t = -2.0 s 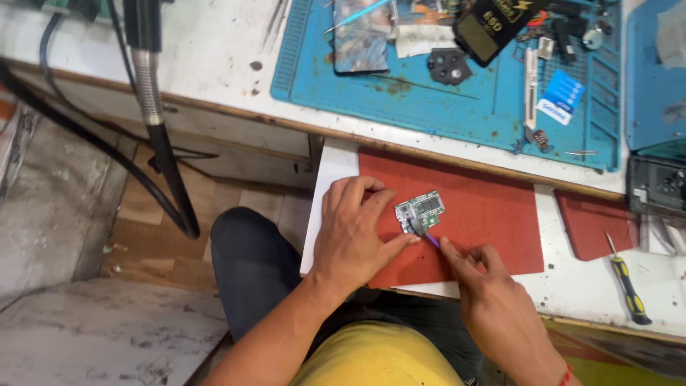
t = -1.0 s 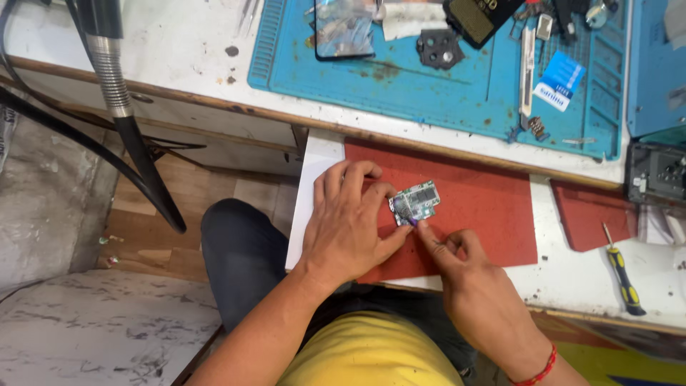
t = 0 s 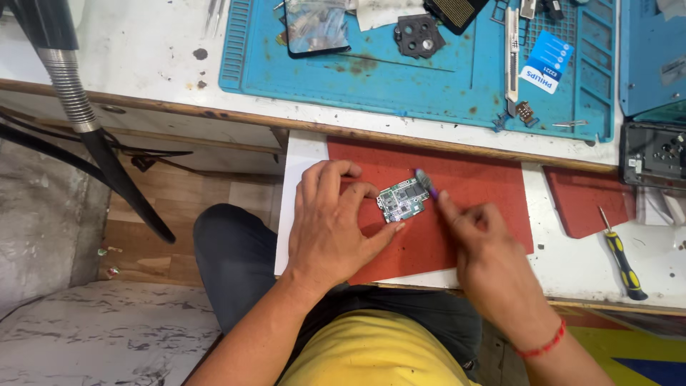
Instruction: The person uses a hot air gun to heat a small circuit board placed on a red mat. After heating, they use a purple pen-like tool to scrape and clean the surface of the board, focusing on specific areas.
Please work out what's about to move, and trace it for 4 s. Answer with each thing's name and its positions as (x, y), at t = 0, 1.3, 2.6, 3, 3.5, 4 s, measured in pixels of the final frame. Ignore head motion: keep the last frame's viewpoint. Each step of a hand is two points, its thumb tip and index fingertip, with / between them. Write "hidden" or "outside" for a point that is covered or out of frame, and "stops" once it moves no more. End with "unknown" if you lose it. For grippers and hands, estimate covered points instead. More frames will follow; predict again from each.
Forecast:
purple and teal toothbrush: (433, 193) (425, 206) (410, 206) (419, 211) (410, 209) (405, 208)
right hand: (467, 256)/(438, 206) (454, 254)/(424, 210) (449, 247)/(424, 195) (460, 254)/(429, 204) (456, 245)/(421, 195) (461, 248)/(416, 202)

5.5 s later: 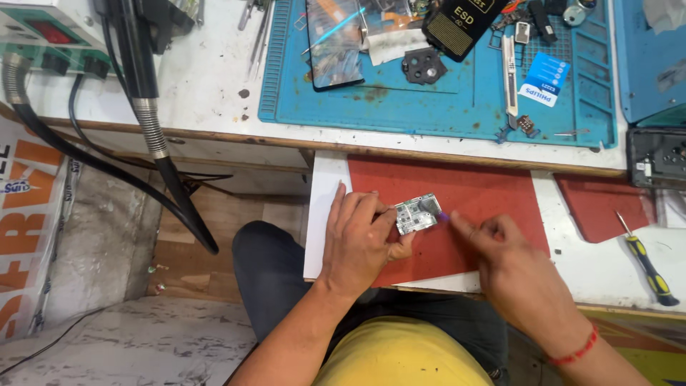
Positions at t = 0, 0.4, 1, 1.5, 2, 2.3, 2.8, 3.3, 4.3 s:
purple and teal toothbrush: (443, 217) (424, 230) (416, 223) (421, 227) (429, 233) (435, 227) (423, 223) (417, 228) (417, 228)
right hand: (479, 263)/(448, 219) (471, 264)/(437, 219) (465, 268)/(431, 223) (460, 270)/(428, 226) (474, 270)/(436, 224) (470, 261)/(443, 217) (458, 256)/(432, 216) (457, 260)/(425, 218) (452, 266)/(417, 222)

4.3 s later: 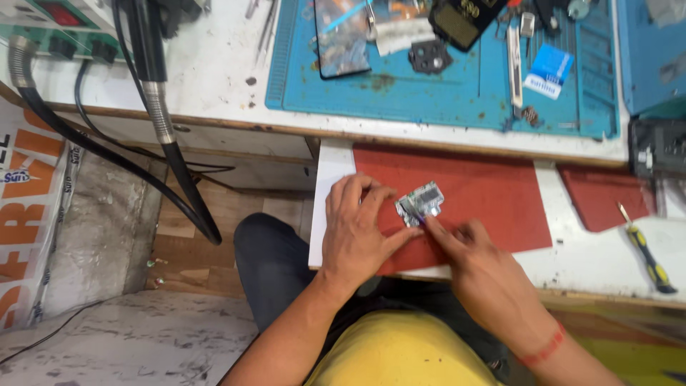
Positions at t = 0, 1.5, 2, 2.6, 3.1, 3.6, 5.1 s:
purple and teal toothbrush: (422, 219) (401, 233) (394, 238) (381, 232) (375, 235) (371, 224) (393, 239)
left hand: (414, 236)/(390, 198) (394, 232)/(416, 247) (390, 256)/(396, 232) (380, 260)/(380, 236) (376, 262)/(377, 243) (370, 258)/(373, 231) (375, 268)/(384, 237)
right hand: (457, 257)/(423, 212) (437, 232)/(434, 186) (437, 190)/(417, 182) (430, 223)/(416, 192) (429, 227)/(418, 195) (417, 226)/(417, 191) (426, 220)/(418, 193)

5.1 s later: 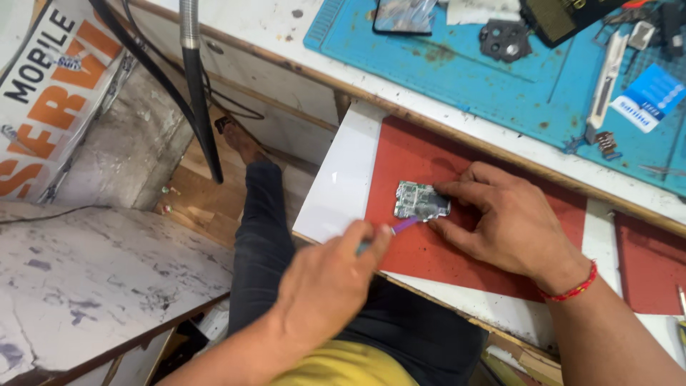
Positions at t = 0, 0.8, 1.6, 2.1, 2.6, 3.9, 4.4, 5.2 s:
purple and teal toothbrush: (393, 231) (388, 209) (396, 223) (380, 206) (384, 211) (385, 207) (389, 215) (386, 194)
left hand: (363, 254)/(384, 224) (362, 242)/(380, 210) (363, 251)/(383, 219) (358, 237)/(376, 210) (362, 242)/(380, 216) (361, 241)/(379, 212) (360, 243)/(378, 215) (367, 227)/(388, 202)

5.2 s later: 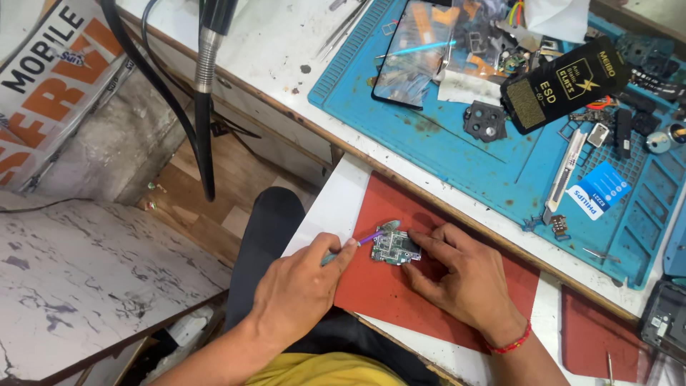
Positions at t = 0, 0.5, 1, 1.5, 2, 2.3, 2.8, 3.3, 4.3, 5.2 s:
purple and teal toothbrush: (359, 242) (354, 251) (353, 269) (348, 245) (350, 251) (356, 271) (354, 271) (352, 251) (353, 252) (355, 263)
left hand: (338, 271)/(360, 250) (317, 270)/(344, 248) (322, 284)/(348, 264) (319, 272)/(349, 253) (318, 271)/(341, 249) (325, 284)/(349, 267) (323, 281)/(349, 261) (323, 276)/(349, 259) (318, 268)/(344, 245) (324, 272)/(342, 253)

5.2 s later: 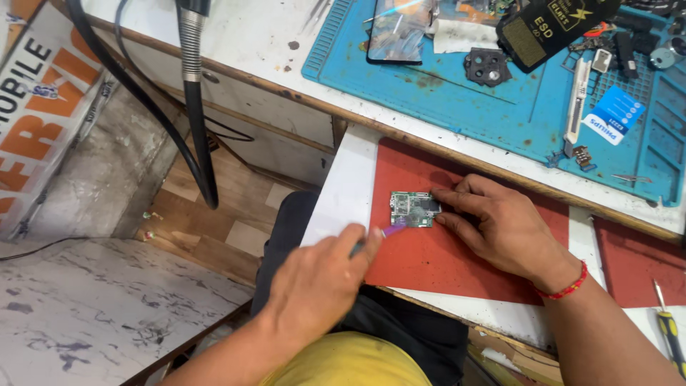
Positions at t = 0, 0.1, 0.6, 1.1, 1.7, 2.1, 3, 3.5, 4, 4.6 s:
purple and teal toothbrush: (385, 232) (376, 217) (374, 210) (386, 230) (392, 206) (377, 219) (388, 206) (363, 199) (398, 227) (393, 211)
left hand: (354, 246)/(368, 224) (347, 251)/(371, 223) (348, 244)/(368, 216) (355, 248)/(375, 218) (368, 241)/(388, 214) (347, 230)/(377, 216) (356, 219)/(383, 208) (335, 233)/(364, 218) (369, 246)/(393, 224) (358, 221)/(386, 207)

